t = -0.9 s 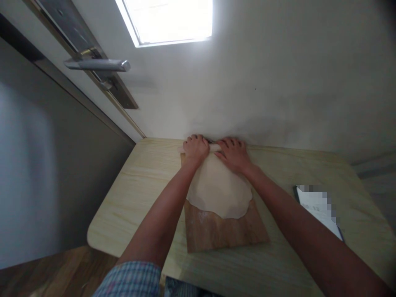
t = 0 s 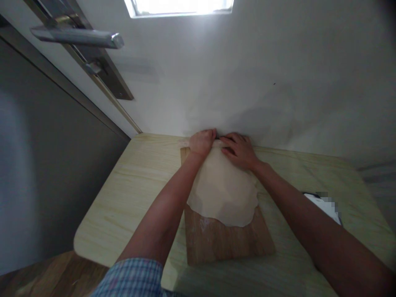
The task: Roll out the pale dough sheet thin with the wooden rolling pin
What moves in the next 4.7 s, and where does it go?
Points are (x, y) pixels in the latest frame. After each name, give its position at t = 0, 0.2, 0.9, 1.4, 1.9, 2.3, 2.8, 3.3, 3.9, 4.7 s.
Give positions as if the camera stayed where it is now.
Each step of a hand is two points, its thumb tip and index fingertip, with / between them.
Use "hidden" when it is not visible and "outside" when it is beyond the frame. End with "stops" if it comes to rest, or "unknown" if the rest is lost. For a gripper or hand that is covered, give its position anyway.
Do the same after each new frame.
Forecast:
wooden rolling pin: (217, 144) (217, 143) (212, 156) (213, 166) (227, 163) (223, 175) (217, 185) (225, 197) (225, 199) (221, 181)
pale dough sheet: (222, 188) (222, 188) (223, 189) (222, 189) (223, 190) (223, 192) (229, 198) (228, 206) (232, 199) (232, 199)
wooden cutting board: (225, 203) (225, 203) (227, 205) (227, 210) (226, 203) (223, 205) (221, 213) (223, 215) (226, 204) (226, 204)
left hand: (215, 131)/(210, 137) (216, 129)/(210, 137) (214, 156)/(207, 154) (199, 193)/(190, 172) (214, 203)/(205, 179) (209, 200)/(201, 178) (207, 206)/(206, 185) (201, 200)/(202, 192) (216, 192)/(212, 179) (216, 164)/(211, 165)
right hand: (223, 150)/(219, 140) (222, 150)/(219, 138) (218, 161)/(217, 149) (228, 170)/(228, 162) (236, 179)/(239, 175) (232, 190)/(235, 183) (232, 202)/(234, 194) (243, 203)/(241, 196) (242, 188)/(239, 176) (229, 164)/(227, 151)

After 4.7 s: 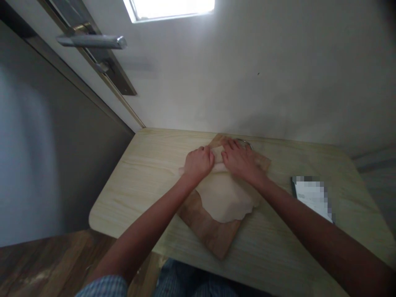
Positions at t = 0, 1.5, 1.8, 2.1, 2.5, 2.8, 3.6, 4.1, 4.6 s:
wooden rolling pin: (217, 168) (220, 163) (219, 158) (220, 157) (220, 168) (220, 170) (220, 152) (221, 154) (220, 166)
left hand: (212, 152)/(208, 154) (223, 151)/(219, 141) (223, 141)/(220, 138) (222, 143)/(218, 144) (223, 161)/(219, 151) (224, 165)/(220, 152) (222, 134)/(218, 139) (220, 139)/(216, 142) (221, 163)/(217, 152)
right hand: (224, 152)/(223, 141) (225, 151)/(224, 142) (224, 142)/(222, 134) (225, 144)/(224, 139) (226, 161)/(226, 150) (227, 164)/(226, 152) (225, 136)/(225, 138) (226, 140)/(226, 141) (228, 163)/(228, 152)

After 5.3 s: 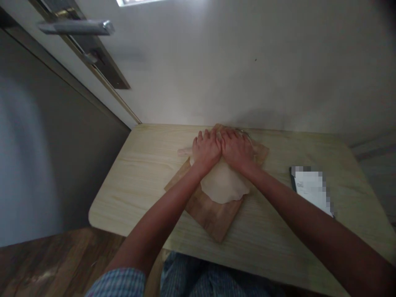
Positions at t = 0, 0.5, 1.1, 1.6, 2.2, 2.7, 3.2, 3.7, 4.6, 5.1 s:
wooden rolling pin: (217, 151) (219, 146) (218, 151) (219, 150) (218, 147) (219, 142) (219, 148) (219, 143) (220, 147) (218, 143)
left hand: (219, 139)/(215, 130) (217, 130)/(213, 131) (219, 138)/(211, 138) (217, 139)/(211, 137) (218, 134)/(210, 132) (216, 126)/(211, 130) (220, 139)/(213, 138) (217, 128)/(212, 129) (220, 136)/(213, 128) (216, 126)/(212, 128)
right hand: (222, 139)/(221, 131) (221, 131)/(223, 129) (224, 139)/(225, 133) (221, 140)/(224, 130) (221, 134)/(223, 125) (222, 125)/(226, 124) (224, 139)/(226, 133) (221, 125)/(225, 123) (225, 136)/(224, 133) (222, 127)/(223, 130)

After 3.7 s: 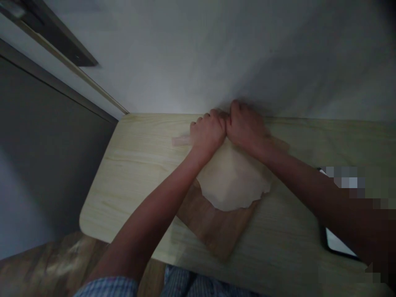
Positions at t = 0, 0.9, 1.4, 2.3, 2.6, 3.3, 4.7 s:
wooden rolling pin: (223, 138) (224, 144) (222, 137) (249, 154) (263, 162) (259, 167) (275, 165)
pale dough sheet: (233, 172) (233, 172) (233, 172) (229, 165) (218, 164) (217, 161) (230, 200)
wooden cutting board: (226, 183) (226, 183) (226, 183) (213, 189) (218, 192) (221, 191) (221, 191)
left hand: (220, 119)/(214, 119) (224, 130)/(216, 119) (220, 116)/(215, 118) (244, 210)/(245, 181) (255, 213)/(245, 179) (249, 198)/(244, 176) (243, 213)/(232, 178)
right hand: (227, 114)/(231, 110) (232, 129)/(230, 124) (227, 117)/(228, 120) (278, 174)/(274, 159) (288, 186)/(284, 169) (284, 192)/(280, 177) (290, 192)/(288, 175)

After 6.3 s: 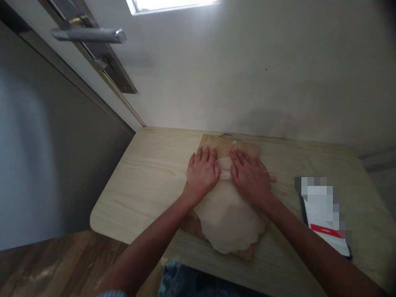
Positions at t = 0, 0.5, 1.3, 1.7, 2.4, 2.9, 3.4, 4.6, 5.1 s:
wooden rolling pin: (230, 175) (229, 169) (228, 161) (229, 170) (230, 180) (230, 168) (228, 161) (227, 151) (227, 156)
left hand: (216, 164)/(216, 150) (217, 153)/(215, 140) (214, 138)/(212, 135) (214, 157)/(211, 151) (216, 173)/(211, 158) (217, 154)/(213, 139) (217, 142)/(213, 132) (217, 124)/(211, 131) (214, 136)/(210, 140)
right hand: (233, 166)/(230, 152) (229, 157)/(228, 143) (229, 143)/(230, 134) (232, 162)/(230, 152) (232, 179)/(231, 162) (232, 158)/(230, 145) (230, 145)/(230, 137) (229, 128)/(229, 131) (231, 140)/(232, 142)

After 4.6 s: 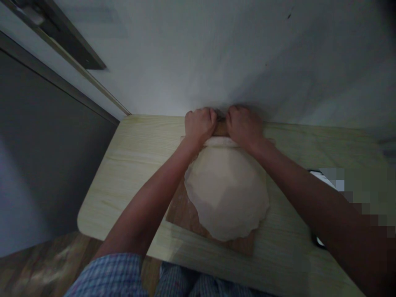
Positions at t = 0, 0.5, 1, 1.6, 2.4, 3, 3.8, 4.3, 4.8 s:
wooden rolling pin: (225, 142) (225, 148) (227, 164) (226, 164) (225, 147) (225, 139) (226, 134) (225, 136) (223, 152)
left hand: (213, 109)/(207, 118) (209, 124)/(205, 129) (210, 159)/(205, 153) (210, 159)/(205, 148) (211, 127)/(207, 127) (209, 112)/(206, 120) (211, 106)/(207, 112) (210, 114)/(208, 119) (206, 147)/(203, 133)
right hand: (227, 114)/(228, 118) (231, 129)/(231, 131) (231, 163)/(229, 152) (228, 164)/(227, 151) (228, 131)/(228, 129) (224, 116)/(226, 121) (222, 106)/(228, 112) (222, 113)/(226, 121) (220, 149)/(219, 140)

